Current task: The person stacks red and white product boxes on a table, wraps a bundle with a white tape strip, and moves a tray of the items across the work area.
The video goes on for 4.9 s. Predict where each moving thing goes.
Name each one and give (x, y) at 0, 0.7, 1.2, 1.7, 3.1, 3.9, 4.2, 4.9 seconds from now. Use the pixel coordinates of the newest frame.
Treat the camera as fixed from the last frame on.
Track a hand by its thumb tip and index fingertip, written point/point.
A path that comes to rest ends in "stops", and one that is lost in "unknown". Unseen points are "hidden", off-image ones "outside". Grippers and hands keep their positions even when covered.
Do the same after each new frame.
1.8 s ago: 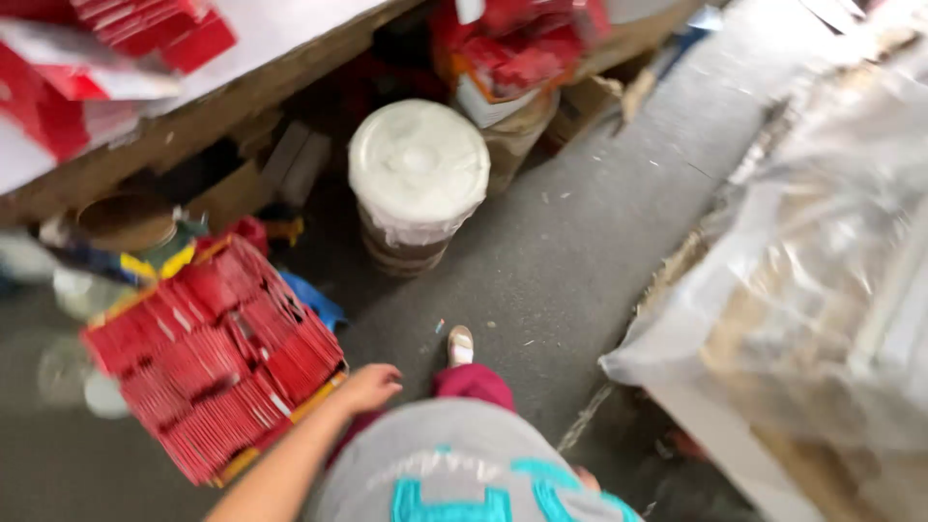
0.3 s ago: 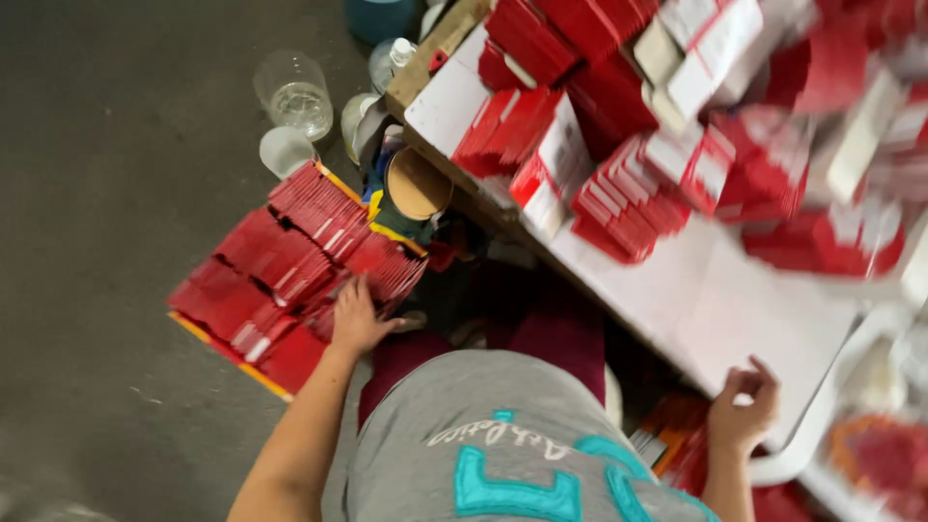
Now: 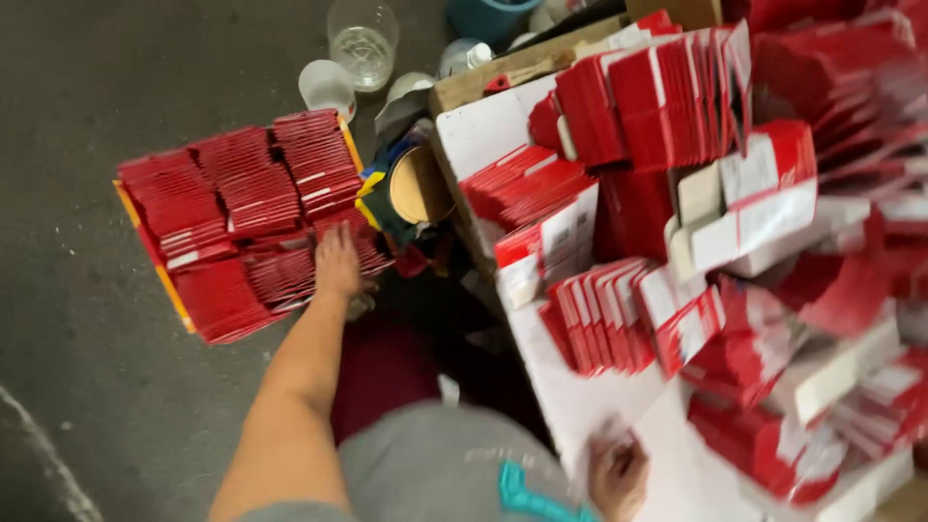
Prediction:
bundle of flat red and white boxes: (357, 244) (367, 263) (379, 250) (371, 296) outside outside outside (733, 518)
left hand: (371, 283)/(341, 228) (359, 280)/(332, 225) (363, 248)/(356, 182) (357, 261)/(334, 208) (630, 498)/(713, 432) (625, 488)/(699, 416) (627, 492)/(701, 413) (622, 497)/(700, 410)
right hand: (606, 445)/(633, 436) (620, 432)/(650, 419) (640, 441)/(670, 433) (627, 439)/(655, 429) outside (638, 519)/outside (625, 494)/(651, 505) (622, 496)/(644, 515)

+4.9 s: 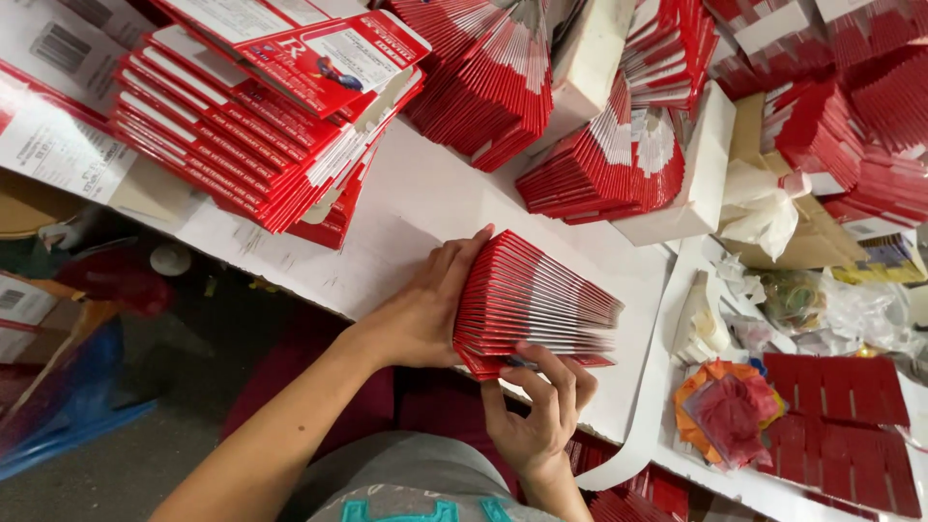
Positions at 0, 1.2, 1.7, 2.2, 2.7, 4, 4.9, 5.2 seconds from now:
bundle of flat red and white boxes: (529, 306) (526, 310) (527, 308) (526, 309) (522, 279) (526, 285) stops
small stack of flat red and white boxes: hidden hidden hidden hidden (592, 350) (632, 309) stops
left hand: (489, 370)/(482, 221) (485, 371)/(478, 225) (487, 368)/(479, 225) (456, 394)/(487, 240) (479, 311)/(474, 240) (474, 324)/(468, 228) (467, 327)/(472, 227) (461, 327)/(474, 228)
right hand: (490, 368)/(510, 370) (483, 369)/(494, 356) (474, 379)/(505, 329) (477, 384)/(493, 327) (566, 378)/(550, 345) (506, 351)/(509, 338) (487, 353)/(507, 320) (487, 354)/(500, 318)

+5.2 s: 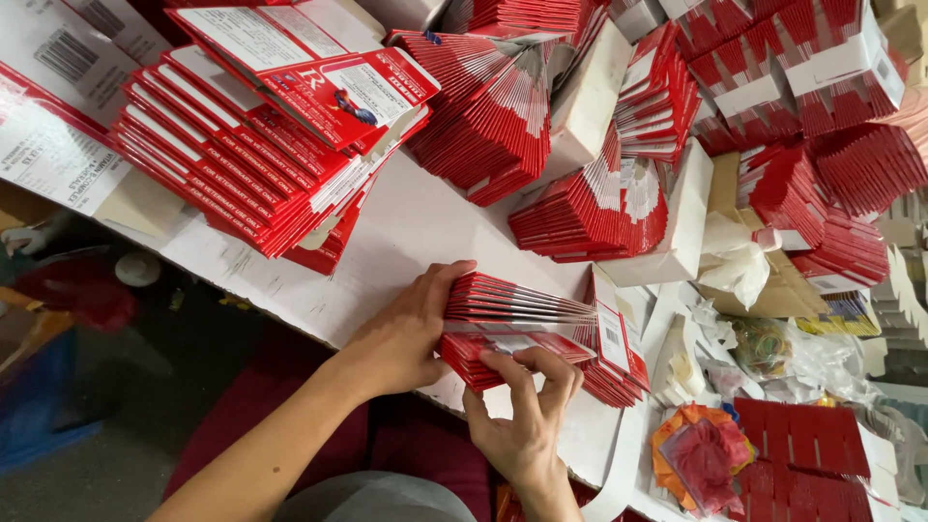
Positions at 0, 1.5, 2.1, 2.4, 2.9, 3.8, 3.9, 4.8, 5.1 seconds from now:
bundle of flat red and white boxes: (510, 322) (499, 325) (490, 312) (496, 321) (517, 309) (518, 314) stops
left hand: (449, 358)/(468, 261) (452, 375)/(473, 265) (446, 293)/(450, 257) (441, 341)/(475, 301) (449, 373)/(465, 301) stops
right hand: (474, 386)/(490, 351) (463, 369)/(475, 316) (475, 367)/(475, 322) (480, 366)/(481, 319) (488, 368)/(498, 353) (494, 373)/(500, 377) (487, 377)/(504, 377) (484, 384)/(491, 361) (482, 380)/(514, 315)

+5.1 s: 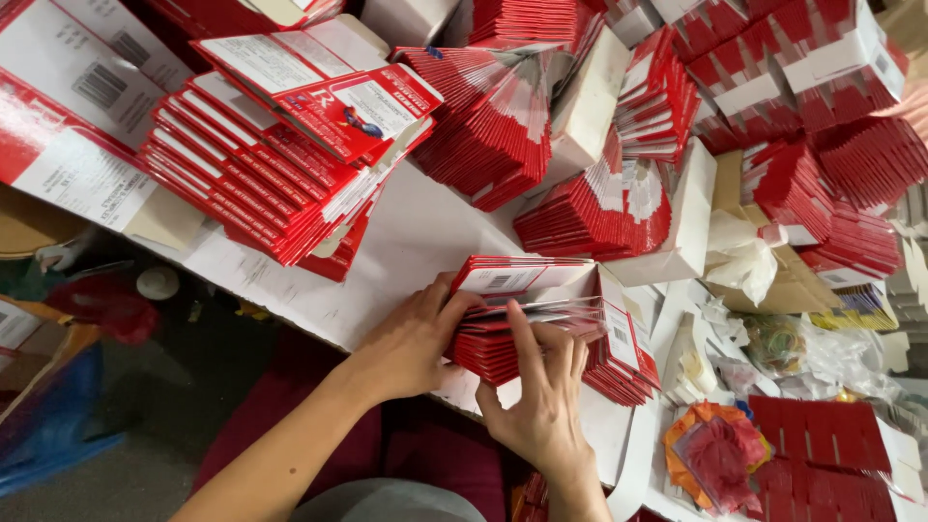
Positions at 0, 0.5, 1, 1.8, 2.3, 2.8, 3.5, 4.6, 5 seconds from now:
bundle of flat red and white boxes: (522, 312) (504, 268) (528, 296) (528, 332) (575, 332) (563, 334) (488, 462) hidden hidden
bundle of flat red and white boxes: hidden hidden hidden outside outside outside (178, 441) (491, 309) (487, 309)
left hand: (459, 368)/(477, 300) (471, 385)/(482, 291) (459, 331)/(482, 317) (321, 384)/(304, 361) (102, 482)/outside (67, 446)/(20, 408) (233, 468)/(160, 395) (456, 337)/(430, 238) (459, 342)/(430, 235)
right hand: (491, 375)/(520, 309) (591, 380)/(615, 339) (656, 292)/(647, 298) (549, 333)/(562, 316) (578, 342)/(596, 312) (564, 344)/(585, 313) (546, 471)/(527, 439) (493, 342)/(559, 299) (474, 351)/(477, 355)

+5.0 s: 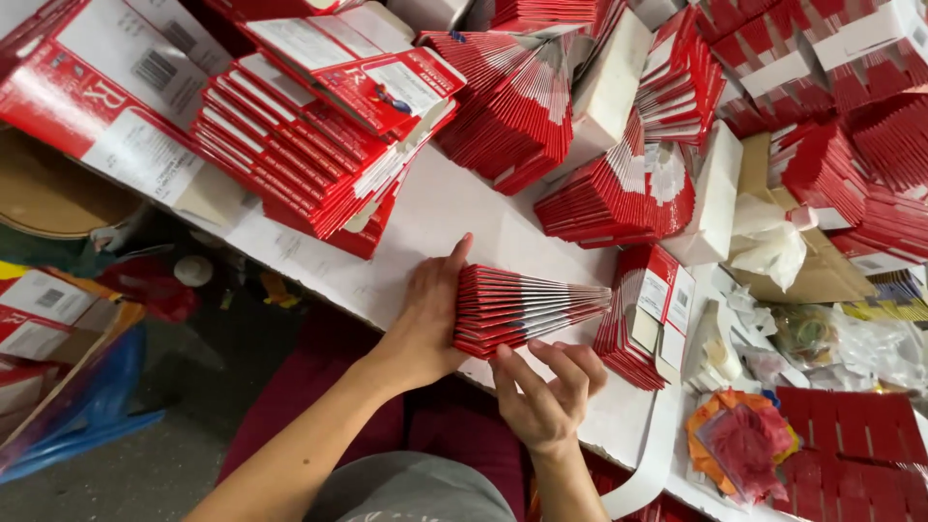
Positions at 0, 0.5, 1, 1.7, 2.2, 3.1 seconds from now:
bundle of flat red and white boxes: (522, 309) (519, 319) (512, 320) (505, 320) (529, 323) (535, 273)
left hand: (485, 340)/(459, 235) (480, 341)/(463, 235) (479, 342)/(462, 237) (480, 345)/(465, 239) (467, 363)/(470, 240) (459, 298)/(468, 274)
right hand: (500, 348)/(504, 353) (501, 361)/(506, 364) (492, 370)/(500, 341) (487, 365)/(507, 306) (483, 359)/(502, 311) (640, 367)/(625, 357)

